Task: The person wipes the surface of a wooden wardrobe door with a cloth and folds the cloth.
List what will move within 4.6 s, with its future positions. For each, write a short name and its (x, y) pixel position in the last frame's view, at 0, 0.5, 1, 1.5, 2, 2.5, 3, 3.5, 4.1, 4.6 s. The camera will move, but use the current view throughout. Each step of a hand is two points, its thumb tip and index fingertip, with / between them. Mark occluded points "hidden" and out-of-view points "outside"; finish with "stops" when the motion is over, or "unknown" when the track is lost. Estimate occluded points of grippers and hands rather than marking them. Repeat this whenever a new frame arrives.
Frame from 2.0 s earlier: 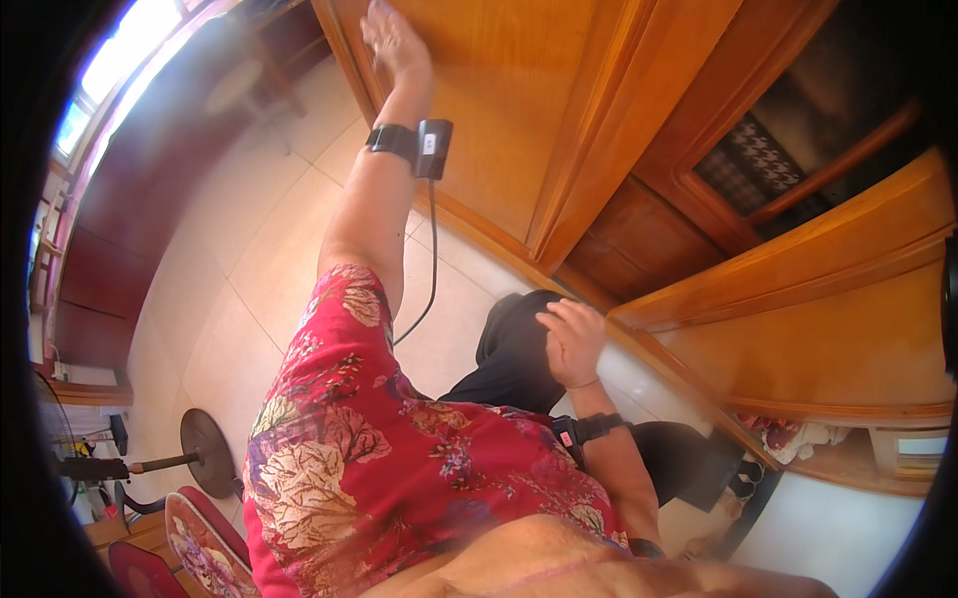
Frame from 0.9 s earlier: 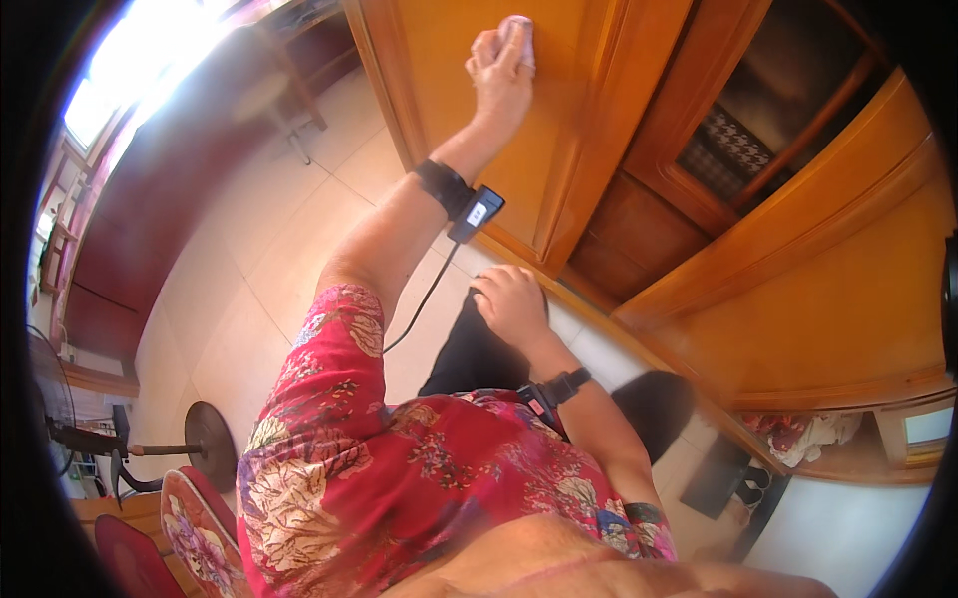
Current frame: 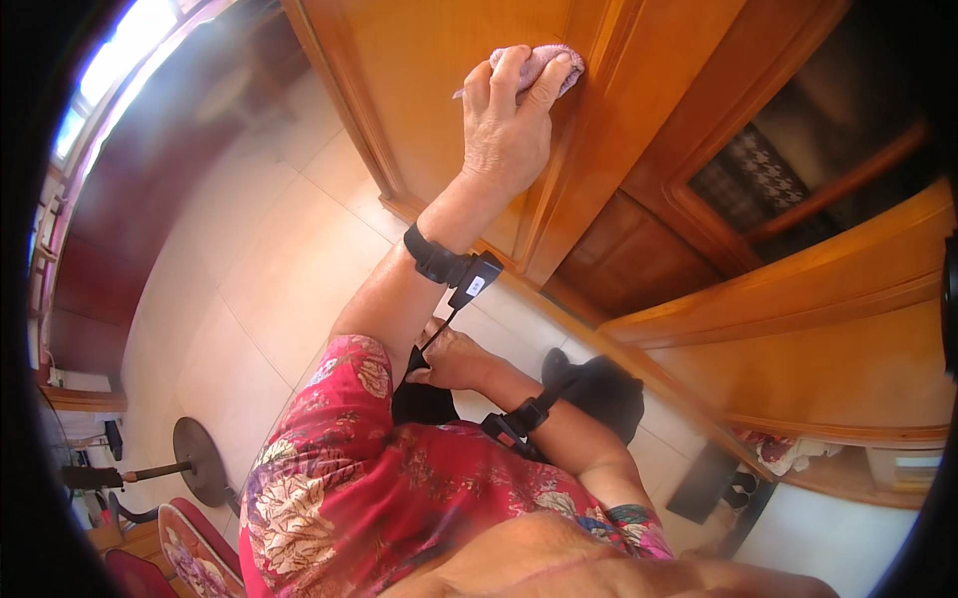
pale pink cloth: (542, 66) (562, 69) (573, 64) (561, 57) (563, 60) (562, 63) (563, 76) (563, 68) (553, 79) (544, 52)
left hand: (532, 100)/(570, 64) (551, 102)/(588, 61) (557, 95)/(597, 59) (547, 91)/(582, 48) (548, 97)/(589, 54) (542, 96)/(586, 51) (544, 105)/(583, 59) (549, 104)/(585, 58) (547, 99)/(571, 77) (558, 89)/(559, 47)
right hand: (416, 374)/(409, 322) (430, 386)/(420, 315) stops

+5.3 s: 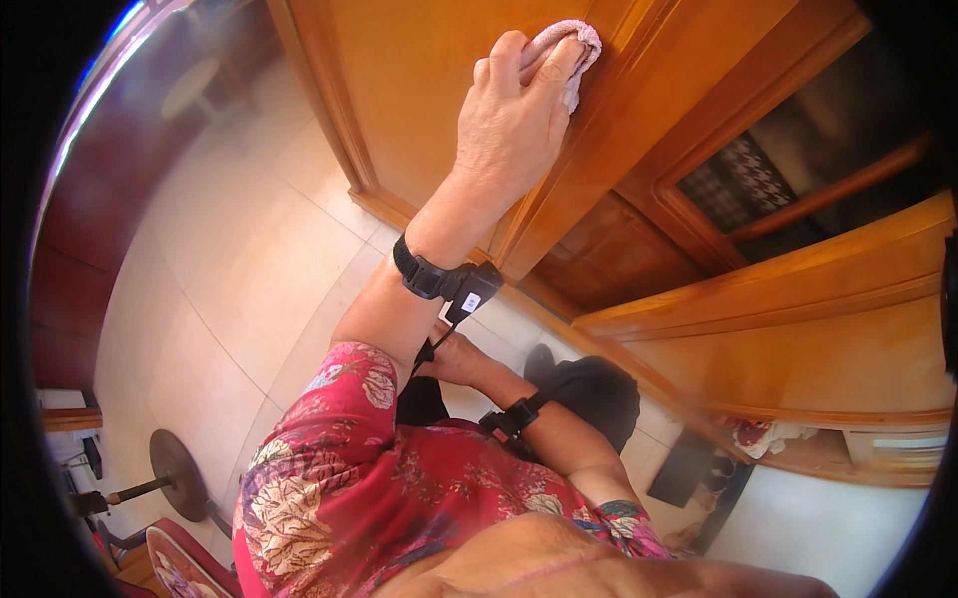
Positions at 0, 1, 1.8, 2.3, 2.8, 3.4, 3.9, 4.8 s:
pale pink cloth: (566, 52) (546, 54) (548, 72) (545, 52) (561, 52) (539, 42) (595, 63) (559, 65)
left hand: (553, 97)/(574, 51) (540, 87)/(560, 52) (538, 92)/(562, 61) (530, 84)/(555, 41) (542, 87)/(569, 43) (541, 80)/(554, 37) (576, 101)/(609, 64) (542, 100)/(573, 62)
right hand: (415, 370)/(405, 306) (413, 373)/(406, 309) (411, 373)/(405, 311) (416, 371)/(410, 309) (425, 373)/(422, 310) (582, 326)/(577, 313) (549, 336)/(549, 323) (554, 342)/(556, 330)

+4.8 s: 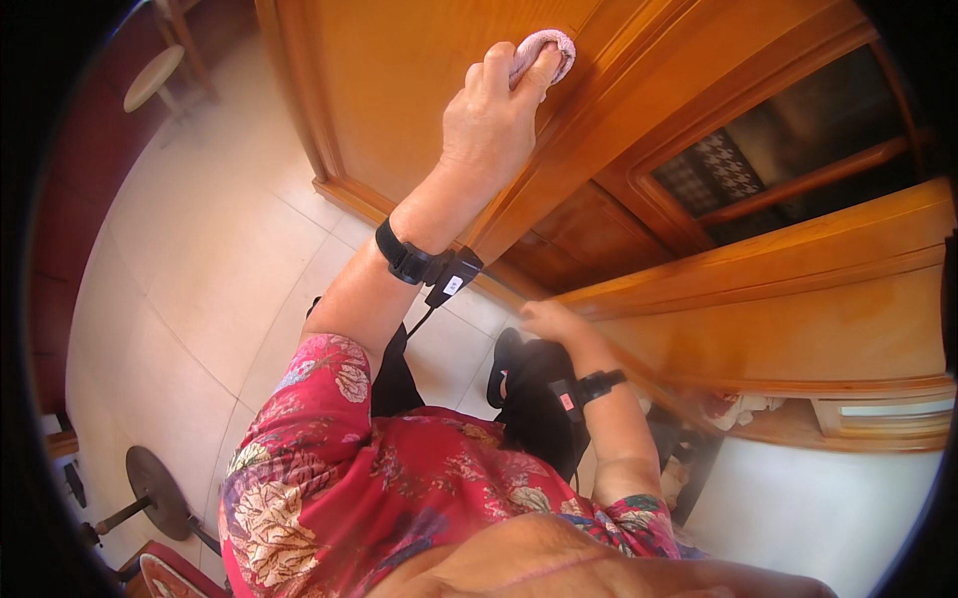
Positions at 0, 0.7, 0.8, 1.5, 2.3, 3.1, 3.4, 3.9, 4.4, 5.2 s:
pale pink cloth: (545, 54) outside (607, 8) (500, 141) (523, 181) (518, 180) (521, 179) (517, 167) (549, 105) (525, 133)
left hand: (524, 87)/(561, 51) (596, 37)/outside (628, 22)/outside (488, 157)/(502, 130) (515, 211)/(535, 178) (501, 200)/(530, 178) (507, 198)/(532, 175) (511, 183)/(529, 162) (535, 123)/(554, 102) (528, 117)/(525, 105)
right hand: (521, 323)/(521, 311) (507, 325)/(509, 318) (506, 322)/(508, 316) (528, 322)/(528, 316) (580, 226)/(605, 196) (511, 319)/(519, 303) (509, 320)/(517, 304) (523, 322)/(528, 308) (509, 321)/(513, 306) (514, 324)/(518, 308)

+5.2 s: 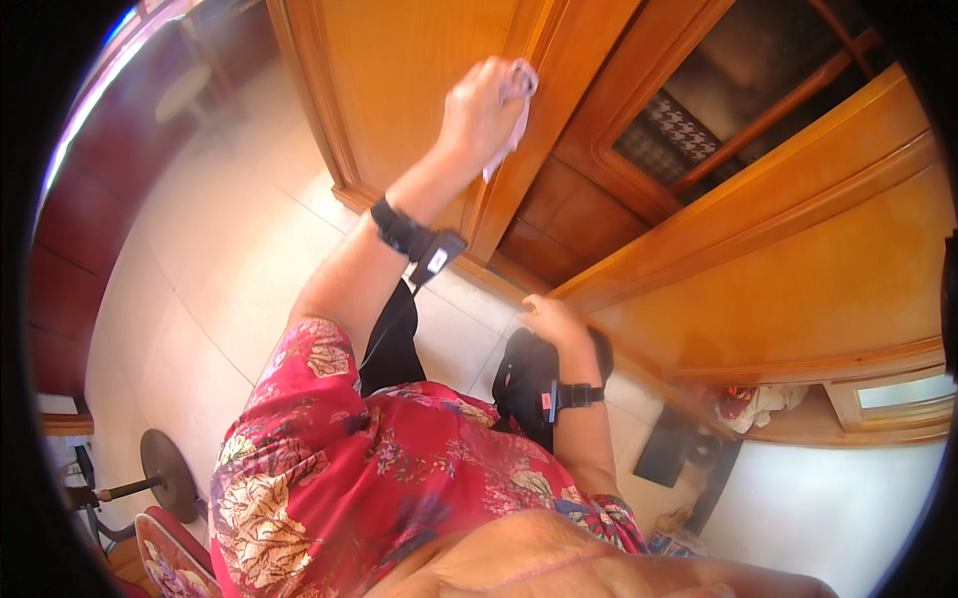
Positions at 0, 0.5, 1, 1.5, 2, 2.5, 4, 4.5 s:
pale pink cloth: (516, 102) (518, 108) (520, 114) (522, 120) (501, 188) (523, 176) (533, 171) (521, 170)
left hand: (518, 86)/(514, 75) outside unknown
right hand: (524, 314)/(529, 299) (522, 312)/(527, 299) (524, 314)/(531, 299) (526, 315)/(533, 300) (537, 319)/(542, 303) (538, 318)/(542, 303) (521, 249)/(553, 205) (533, 237)/(553, 216)

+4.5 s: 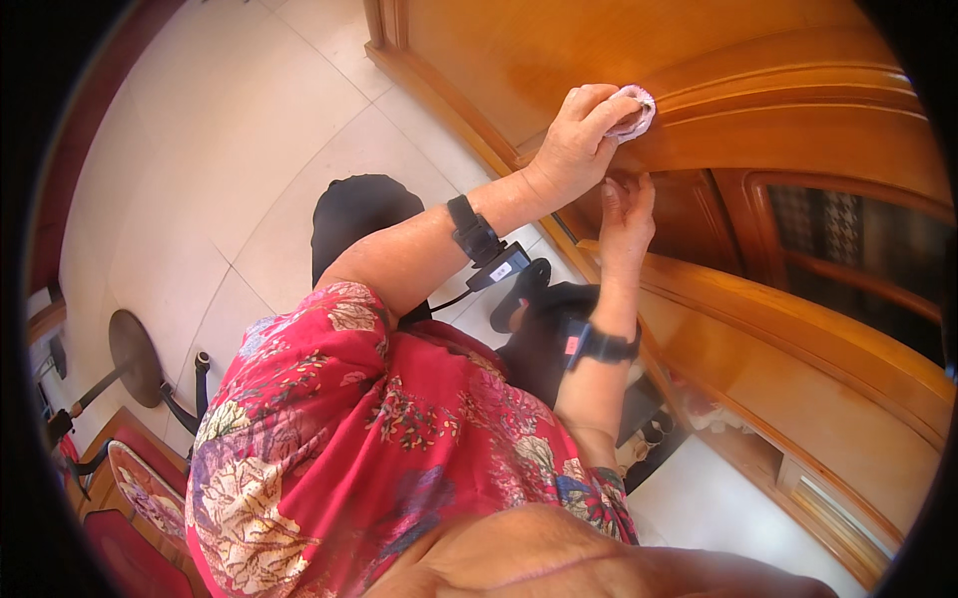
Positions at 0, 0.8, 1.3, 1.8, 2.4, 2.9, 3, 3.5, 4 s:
pale pink cloth: (632, 114) (650, 119) (560, 154) (510, 166) (523, 179) (621, 164) (623, 166) (514, 167) (556, 170)
left hand: (604, 124)/(630, 103) (632, 149)/(644, 111) (548, 172)/(563, 151) (516, 172)/(517, 168) (511, 148)/(521, 151) (607, 161)/(611, 150) (615, 163)/(618, 142) (513, 156)/(521, 144) (553, 153)/(558, 152)
right hand: (608, 184)/(635, 168) (597, 177)/(608, 165) (606, 178)/(604, 184) (604, 162)/(600, 173) (611, 167)/(605, 176) (617, 175)/(613, 175) (620, 170)/(614, 163) (609, 154)/(607, 166) (616, 172)/(616, 183)

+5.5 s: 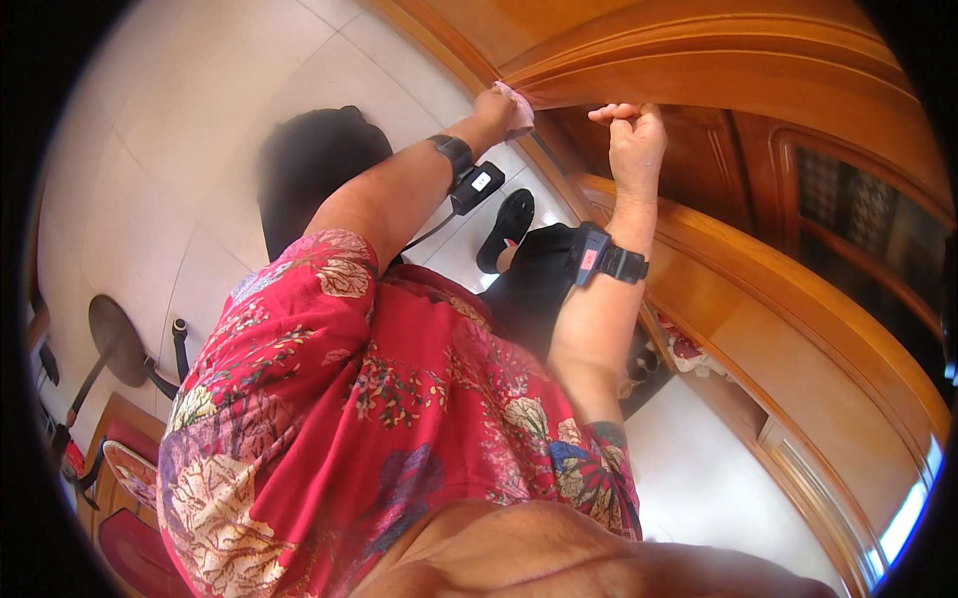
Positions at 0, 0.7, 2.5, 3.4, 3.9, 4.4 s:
pale pink cloth: (516, 111) (539, 113) hidden (687, 32) (689, 18) hidden
left hand: (519, 92)/(527, 92) (542, 93)/(547, 94) unknown
right hand: (620, 115)/(616, 111) (619, 116)/(615, 112) (605, 110)/(602, 95) (606, 110)/(603, 96) (611, 115)/(609, 99) (602, 107)/(598, 94)

